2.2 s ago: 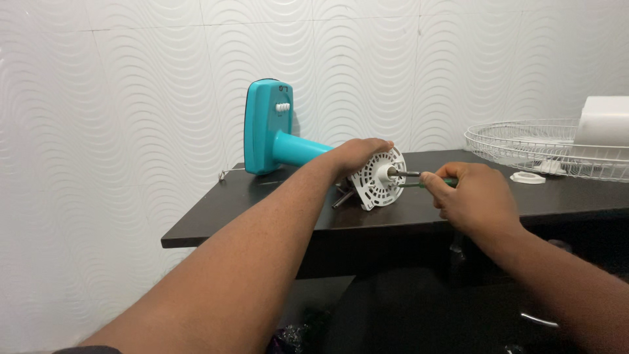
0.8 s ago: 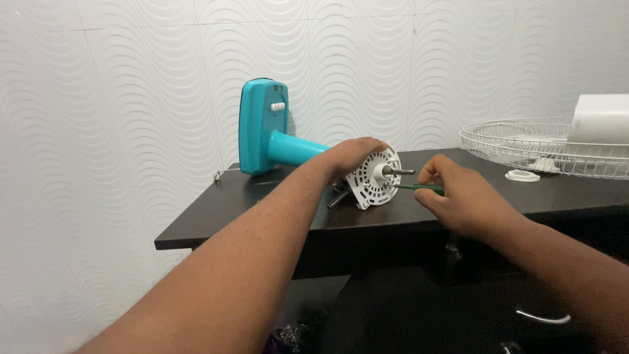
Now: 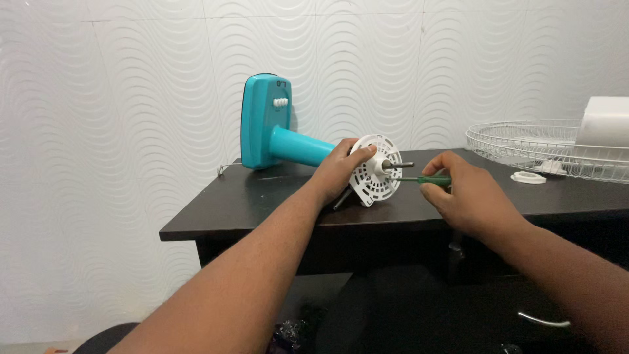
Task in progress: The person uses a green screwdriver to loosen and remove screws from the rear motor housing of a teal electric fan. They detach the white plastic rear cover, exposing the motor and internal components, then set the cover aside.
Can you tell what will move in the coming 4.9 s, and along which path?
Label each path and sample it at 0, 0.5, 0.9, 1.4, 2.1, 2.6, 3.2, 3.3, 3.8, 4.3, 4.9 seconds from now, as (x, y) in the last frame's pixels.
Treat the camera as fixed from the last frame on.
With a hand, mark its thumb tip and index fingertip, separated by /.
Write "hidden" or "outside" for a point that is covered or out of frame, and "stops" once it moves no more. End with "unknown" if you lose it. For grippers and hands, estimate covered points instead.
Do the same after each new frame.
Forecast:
green screwdriver: (426, 180) (430, 178) (433, 180) (433, 193) (416, 183) (412, 181) (413, 179) (412, 178) (452, 189) (406, 167) hidden
left hand: (373, 148)/(364, 145) (370, 145)/(370, 149) (372, 147)/(371, 148) (378, 154)/(370, 148) (376, 154)/(369, 150) (376, 155)/(367, 147) (377, 155)/(370, 148) (376, 156)/(369, 149) (368, 157)/(375, 151) (351, 143)/(362, 144) (350, 136)/(362, 151)
right hand: (424, 190)/(432, 176) (418, 187)/(425, 186) (417, 180)/(428, 195) (422, 197)/(432, 198) (400, 188)/(408, 184) (402, 188)/(406, 177) (399, 182)/(403, 183) (402, 179)/(403, 185) (468, 191)/(446, 189) (411, 165)/(405, 170) (405, 175)/(415, 182)

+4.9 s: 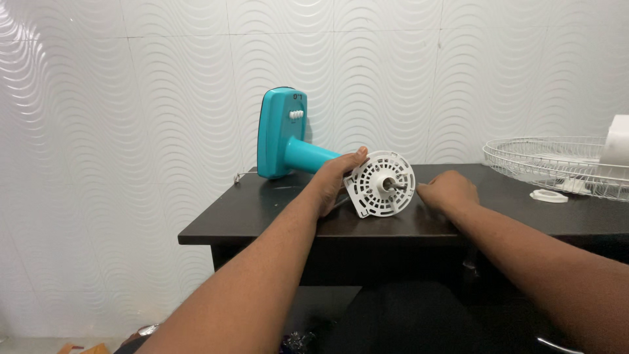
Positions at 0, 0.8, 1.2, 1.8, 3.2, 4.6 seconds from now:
fan motor with white vented plate: (380, 184) (395, 189) (395, 184) (393, 187) (369, 182) (319, 161)
left hand: (364, 147)/(375, 162) (347, 148)/(354, 155) (336, 172)/(336, 172) (358, 187)/(356, 177) (390, 172)/(341, 153) (279, 148)/(312, 156)
right hand: (418, 187)/(429, 195) (404, 166)/(398, 176) (425, 160)/(416, 177) (411, 161)/(402, 178) (429, 159)/(415, 169) (387, 193)/(389, 189)

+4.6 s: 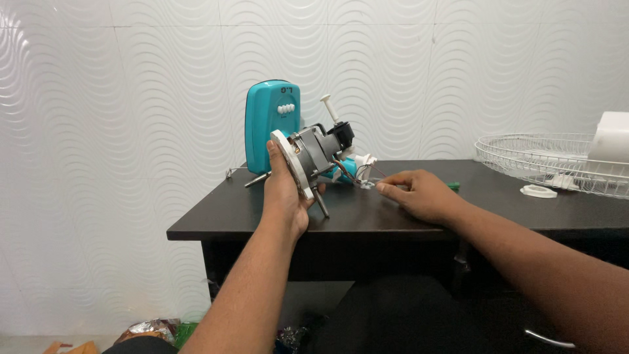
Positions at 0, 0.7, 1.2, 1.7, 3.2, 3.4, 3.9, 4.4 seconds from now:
fan motor with white vented plate: (310, 156) (310, 157) (307, 156) (318, 158) (307, 165) (307, 164) (298, 168) (290, 173)
white plastic motor cover: (612, 143) (612, 143) outside (608, 75) (360, 134) (356, 136) (343, 143) (329, 140)
right hand: (379, 188)/(380, 185) (603, 155)/(626, 149) (617, 159)/outside (607, 90)/outside (390, 110)/(394, 79) (379, 117)/(388, 84) (359, 134)/(377, 89) (358, 121)/(358, 93)

